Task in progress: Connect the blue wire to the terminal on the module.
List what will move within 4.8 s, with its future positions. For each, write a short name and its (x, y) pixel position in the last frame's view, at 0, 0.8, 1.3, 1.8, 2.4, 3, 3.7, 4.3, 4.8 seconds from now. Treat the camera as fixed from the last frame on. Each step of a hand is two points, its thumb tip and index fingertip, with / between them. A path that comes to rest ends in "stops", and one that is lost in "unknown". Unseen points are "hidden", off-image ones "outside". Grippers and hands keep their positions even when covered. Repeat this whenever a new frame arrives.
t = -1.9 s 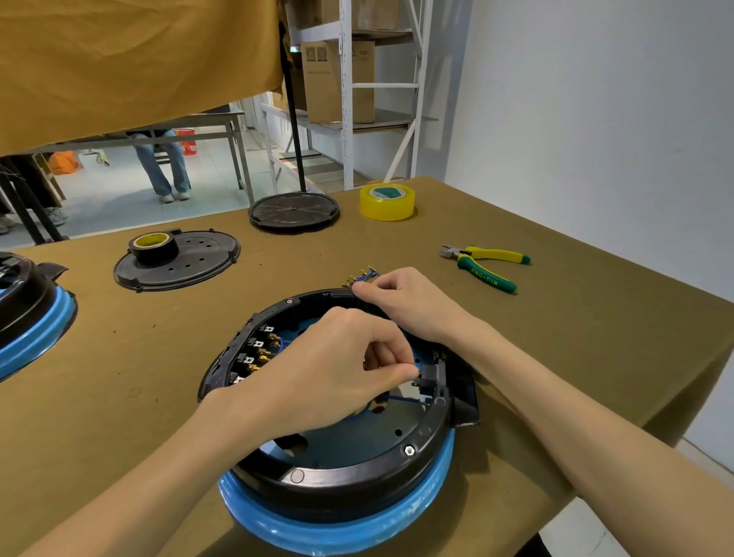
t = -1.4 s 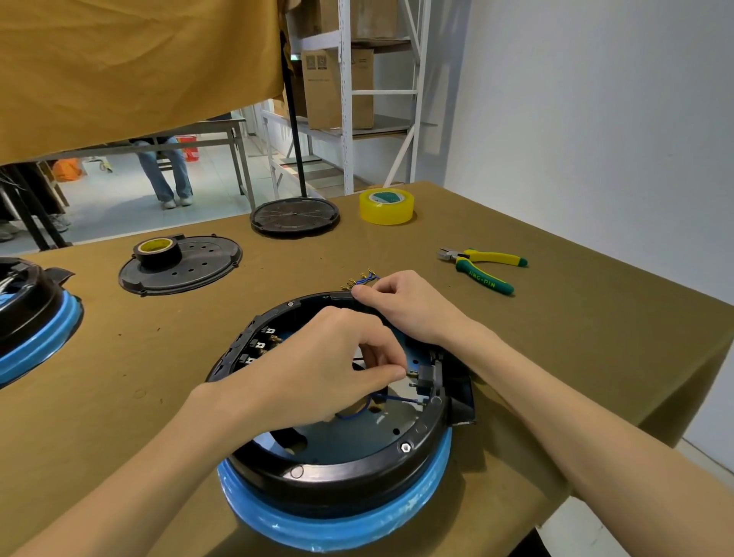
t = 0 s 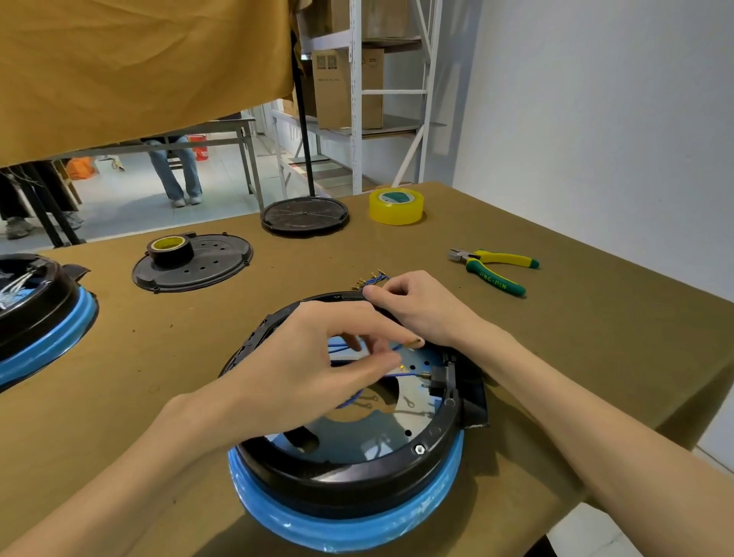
looped blue wire with brass terminals: (353, 396) (368, 373) hidden hidden hidden hidden hidden hidden hidden
left hand: (394, 354)/(420, 340) (398, 341)/(417, 355) (412, 388)/(421, 385) (416, 380)/(412, 360) (410, 382)/(411, 386) (421, 384)/(415, 386) (427, 387)/(422, 388) (424, 384)/(425, 380) (418, 388)/(416, 382)

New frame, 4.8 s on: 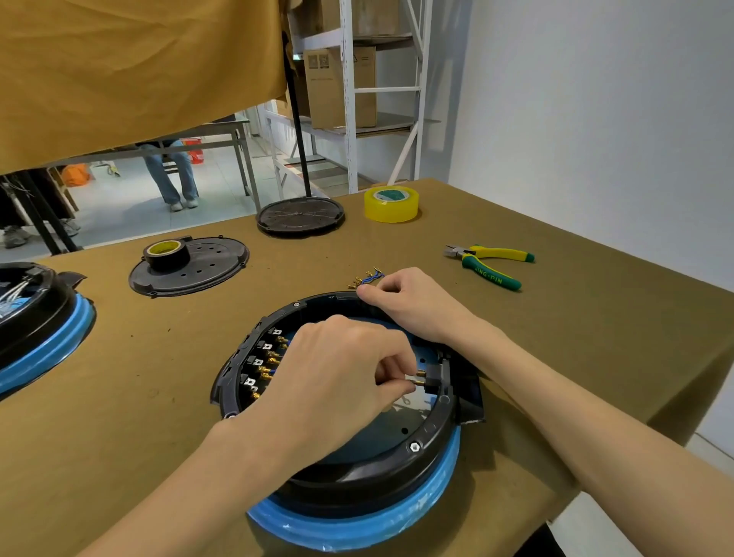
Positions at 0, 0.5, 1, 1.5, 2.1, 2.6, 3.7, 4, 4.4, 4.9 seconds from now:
round black and blue appliance housing: (346, 418) (344, 413) (345, 404) (345, 396) (345, 392) (346, 387) (337, 398) stops
blue wire with ring terminal: hidden hidden hidden (399, 295) (399, 295) (388, 259) (348, 288) (341, 301) (343, 296) (330, 290)
blue wire with multiple brass terminals: (372, 278) (372, 278) (372, 278) (382, 244) (400, 267) stops
left hand: (414, 385)/(412, 379) (298, 316)/(313, 305) (285, 321)/(313, 299) (291, 322)/(315, 308) (292, 322)/(315, 314) (294, 321)/(319, 311) (310, 285)/(323, 271) (320, 284)/(325, 274) (323, 283)/(326, 283) (316, 277)/(319, 279)
right hand: (355, 285)/(387, 314) (355, 281)/(380, 311) (380, 278)/(392, 277) (392, 243)/(393, 249) (409, 254)/(417, 255) (389, 259)/(388, 265) (355, 294)/(346, 298) (344, 303)/(336, 311) (344, 299)/(325, 308) (342, 293)/(322, 307)

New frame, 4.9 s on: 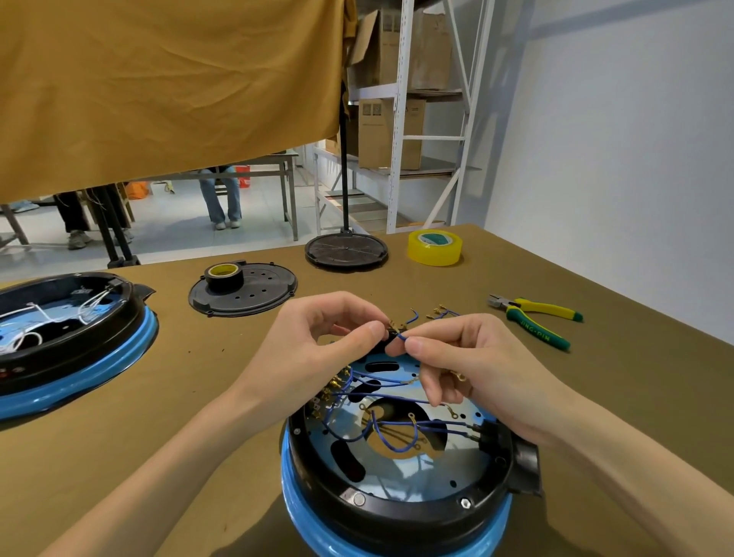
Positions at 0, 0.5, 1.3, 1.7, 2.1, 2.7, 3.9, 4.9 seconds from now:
blue wire with ring terminal: (404, 340) (374, 378) (333, 432) (334, 435) (329, 418) (400, 377) (461, 402) (470, 417)
left hand: (386, 324)/(389, 326) (375, 329)/(378, 345) (329, 343)/(344, 341) (328, 343)/(343, 341) (327, 343)/(340, 340) (382, 342)/(390, 335) (458, 392)/(470, 401) (464, 409)/(473, 411)
right hand: (410, 342)/(387, 352) (381, 349)/(382, 361) (328, 405)/(321, 418) (323, 412)/(322, 423) (325, 391)/(323, 400) (394, 344)/(386, 348) (459, 330)/(441, 345) (458, 330)/(441, 346)

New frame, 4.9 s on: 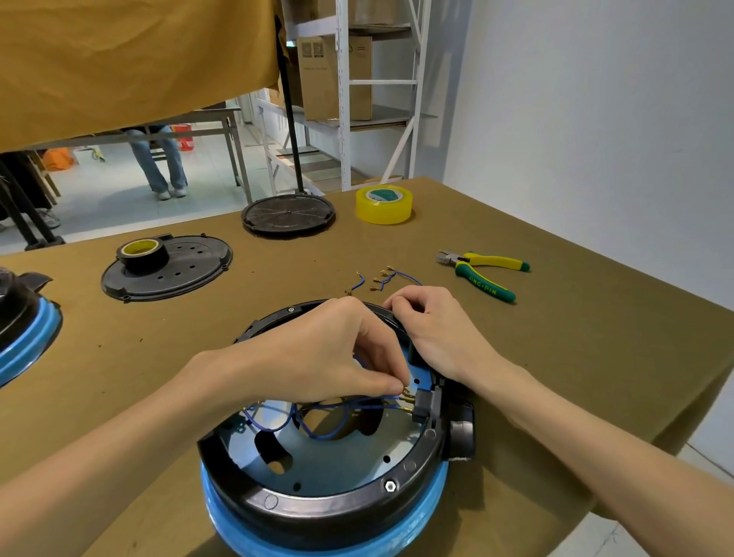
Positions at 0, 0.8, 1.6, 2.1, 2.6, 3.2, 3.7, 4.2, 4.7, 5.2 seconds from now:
round black and blue appliance housing: (327, 434) (327, 435) (327, 433) (326, 437) (325, 439) (325, 440) (325, 439) (326, 438) (334, 412) (335, 409)
blue wire with ring terminal: (401, 390) (375, 373) (372, 349) (368, 356) (368, 364) (365, 371) (369, 367) (373, 363) stops
left hand: (399, 380)/(407, 382) (394, 386)/(400, 381) (402, 373)/(395, 382) (401, 373)/(373, 398) (404, 385)/(367, 408) (398, 382)/(374, 371) (396, 394)/(402, 395) (398, 392)/(406, 395) (283, 318)/(298, 303) (269, 321)/(291, 301)
right hand: (397, 294)/(380, 313) (397, 293)/(380, 311) (380, 297)/(382, 324) (369, 300)/(377, 328) (368, 302)/(377, 328) (368, 301)/(373, 328) (369, 301)/(372, 326) (366, 300)/(372, 325) (382, 268)/(382, 292) (408, 270)/(406, 267)

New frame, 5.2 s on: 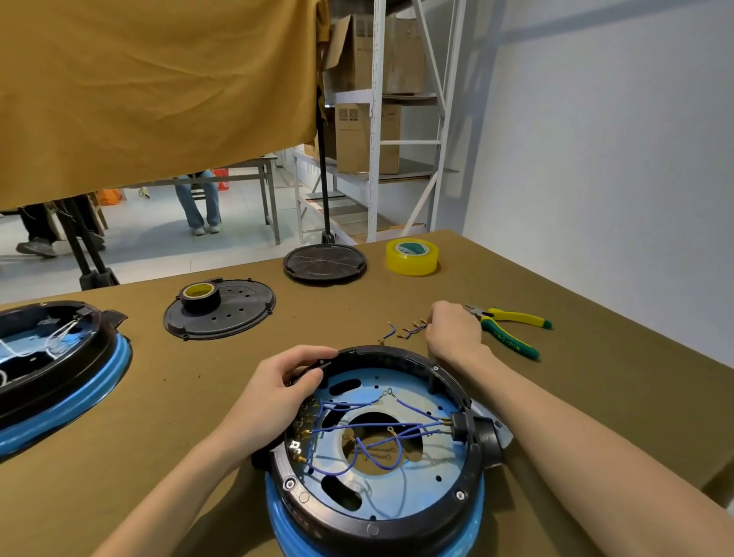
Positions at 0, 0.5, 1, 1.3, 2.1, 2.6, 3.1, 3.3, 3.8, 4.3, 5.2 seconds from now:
short blue jumper wire: (389, 333) (375, 326) (331, 409) (323, 431) (314, 457) (313, 461) (311, 460) (311, 460) (313, 457) (313, 455) hidden
left hand: (317, 368)/(339, 351) (317, 367)/(337, 351) (317, 369)/(335, 351) (309, 353)/(335, 348) (295, 368)/(324, 356) (294, 370)/(323, 357) (292, 369)/(325, 358) (293, 368)/(325, 358) (293, 367)/(325, 359) (302, 368)/(332, 359) (316, 374)/(333, 347)
right hand: (436, 322)/(434, 319) (376, 322)/(377, 323) (337, 401)/(335, 403) (332, 425)/(327, 426) (318, 452)/(309, 449) (312, 450)/(310, 453) (311, 448)/(312, 456) (309, 451)/(313, 455) (318, 452)/(317, 449) (312, 446)/(312, 451) (430, 318)/(429, 321)

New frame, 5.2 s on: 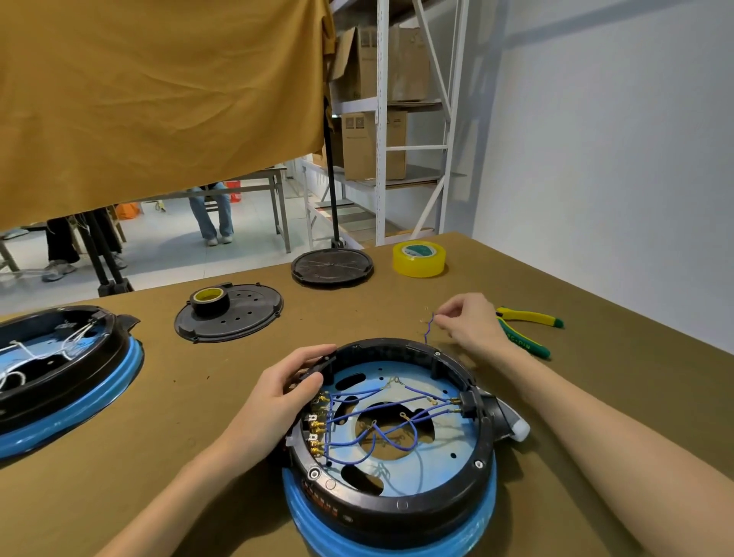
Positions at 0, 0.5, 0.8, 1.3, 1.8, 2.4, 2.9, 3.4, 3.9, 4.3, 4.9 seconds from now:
blue wire with multiple brass terminals: (431, 323) (366, 304) (370, 358) (362, 362) (374, 328) (374, 348) (379, 322) (385, 335) (370, 360) (362, 355) (353, 392)
left hand: (321, 372)/(337, 345) (350, 340)/(357, 320) (334, 348)/(351, 332) (352, 352)/(350, 337) (352, 363)/(346, 365) (362, 398)/(356, 393) (346, 335)/(342, 312) (347, 351)/(347, 325) (360, 357)/(368, 333) (349, 349)/(355, 347) (308, 353)/(323, 357)
right hand: (437, 317)/(436, 321) (374, 306)/(378, 306) (377, 344)/(364, 353) (367, 367)/(356, 362) (376, 303)/(353, 327) (370, 340)/(361, 349) (383, 315)/(373, 321) (382, 333)/(367, 333) (369, 360)/(358, 356) (377, 357)/(366, 362) (346, 376)/(352, 390)

